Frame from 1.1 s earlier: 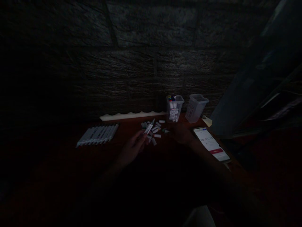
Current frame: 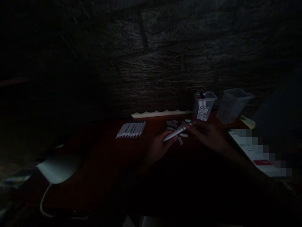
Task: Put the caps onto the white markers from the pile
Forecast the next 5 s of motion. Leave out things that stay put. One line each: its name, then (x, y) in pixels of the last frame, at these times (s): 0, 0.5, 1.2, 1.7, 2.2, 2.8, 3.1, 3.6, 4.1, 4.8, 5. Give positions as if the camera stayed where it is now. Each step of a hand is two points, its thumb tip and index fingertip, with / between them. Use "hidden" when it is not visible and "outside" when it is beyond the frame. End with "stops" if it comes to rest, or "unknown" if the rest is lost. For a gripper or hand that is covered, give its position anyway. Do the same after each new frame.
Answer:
white marker with green ends: (176, 132) (189, 146) (186, 149) (184, 142) (168, 134) (177, 138) (194, 135) (204, 136) (194, 134) (180, 133) (179, 133)
white cap with green top: (188, 125) (202, 144) (198, 147) (196, 139) (196, 134) (197, 127) (197, 123) (213, 126) (202, 125) (194, 122) (191, 123)
left hand: (176, 138)/(177, 134) (185, 148)/(185, 148) (181, 153)/(186, 145) (181, 146)/(181, 139) unknown
right hand: (187, 128)/(186, 130) (210, 110)/(190, 122) (198, 118)/(197, 138) (198, 117)/(191, 134) (181, 136)/(179, 141) (178, 141)/(174, 140) (203, 113)/(190, 129) (222, 113)/(210, 135) (206, 114)/(197, 129) (192, 122)/(190, 120) (191, 123)/(188, 119)

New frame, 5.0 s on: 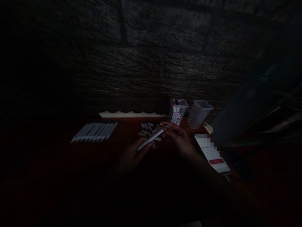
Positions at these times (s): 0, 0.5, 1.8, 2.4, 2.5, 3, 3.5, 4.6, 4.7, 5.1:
white marker with green ends: (152, 138) (156, 134) (163, 135) (177, 139) (176, 141) (176, 140) (173, 144) (182, 135) (178, 132) (163, 134)
white cap with green top: (164, 128) (165, 127) (175, 123) (187, 127) (185, 129) (184, 128) (179, 131) (191, 121) (192, 123) (178, 128)
left hand: (149, 144)/(152, 142) (146, 140)/(148, 143) (152, 146)/(152, 142) (150, 144)/(151, 142) (149, 144)/(151, 142) (146, 141)/(147, 140) (145, 141)/(147, 139) (138, 135)/(139, 132) (141, 137)/(142, 132) (152, 146)/(154, 140)
right hand: (164, 129)/(162, 124) (164, 129)/(161, 122) (171, 122)/(170, 124) (192, 118)/(186, 134) (189, 120)/(184, 136) (189, 119)/(184, 136) (182, 122)/(181, 138) (190, 113)/(180, 125) (189, 113)/(179, 126) (168, 123)/(160, 133)

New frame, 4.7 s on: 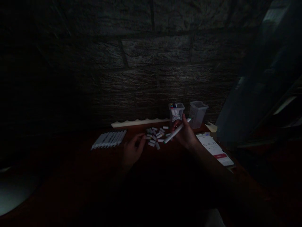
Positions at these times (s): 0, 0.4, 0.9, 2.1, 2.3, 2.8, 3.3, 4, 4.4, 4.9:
white marker with green ends: (177, 131) (165, 135) (162, 132) (163, 132) (162, 132) (161, 130) (160, 133) (160, 135) (160, 131) (159, 131)
white cap with green top: (188, 121) (176, 128) (173, 125) (175, 126) (173, 127) (173, 125) (169, 127) (169, 128) (172, 125) (170, 125)
left hand: (146, 138)/(146, 135) (156, 146)/(157, 140) (153, 142)/(155, 137) (151, 141)/(151, 137) (150, 140)/(150, 137) (148, 140)/(148, 136) (149, 142)/(150, 138) (152, 144)/(153, 138) (149, 141)/(149, 137) (148, 141)/(148, 136)
right hand: (184, 114)/(177, 125) (167, 124)/(162, 134) (161, 135)/(160, 128) (162, 132)/(159, 130) (162, 133)/(160, 130) (161, 133)/(160, 130) (163, 129)/(164, 132) (164, 131)/(166, 130) (166, 128)/(169, 124) (164, 129)/(166, 130)

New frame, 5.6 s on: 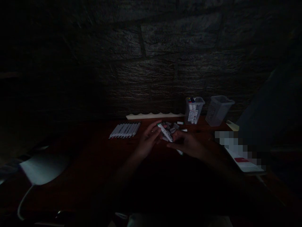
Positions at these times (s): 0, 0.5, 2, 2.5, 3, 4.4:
white marker with green ends: (170, 138) (169, 141) (195, 102) hidden hidden hidden
white cap with green top: (180, 151) (178, 157) (196, 92) hidden hidden hidden
clear labeled tub of markers: (193, 110) (193, 110) (193, 110) (192, 112) (192, 111) (192, 116)
left hand: (161, 129)/(161, 121) (162, 130)/(164, 124) (154, 125)/(158, 127) stops
right hand: (168, 146)/(174, 144) (165, 151)/(170, 142) (191, 97)/(193, 95) (185, 102)/(188, 102) (185, 101)/(188, 104) (187, 111)/(188, 109)

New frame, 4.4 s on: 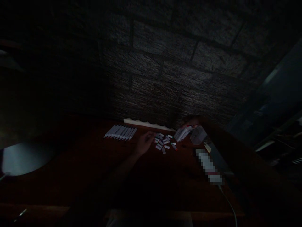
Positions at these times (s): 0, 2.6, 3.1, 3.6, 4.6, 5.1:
uncapped white marker: hidden hidden hidden (133, 133) (149, 133) (158, 133)
left hand: (156, 134)/(157, 135) (156, 135)/(157, 137) (157, 135)/(157, 137) (157, 135)/(157, 136) (148, 134)/(146, 135) (156, 136)/(156, 133)
right hand: (181, 128)/(181, 126) (185, 128)/(185, 120) (190, 123)/(190, 122) (190, 119)/(188, 119) (174, 137)/(171, 137) (163, 152)/(161, 149)

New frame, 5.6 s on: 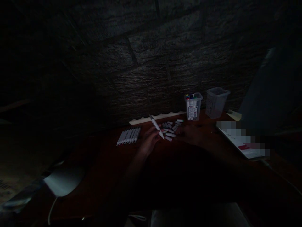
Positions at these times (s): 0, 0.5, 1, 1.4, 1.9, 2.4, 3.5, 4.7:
uncapped white marker: (157, 127) (160, 127) (155, 126) (158, 126) (158, 128) (162, 130) (176, 112) (184, 122)
white marker cap: hidden hidden hidden hidden hidden (168, 125) (161, 130) (165, 132)
left hand: (161, 130)/(161, 125) (162, 131)/(163, 126) (157, 126)/(157, 125) (159, 127)/(159, 125) (159, 127)/(158, 126) (161, 130)/(162, 128) (165, 133)/(159, 130) (169, 134)/(168, 131)
right hand: (176, 136)/(176, 136) (182, 131)/(181, 133) (188, 124)/(187, 125) (184, 126)/(184, 126) (180, 129)/(178, 129) (172, 128)/(170, 128) (176, 122)/(175, 117) (173, 125)/(173, 123)

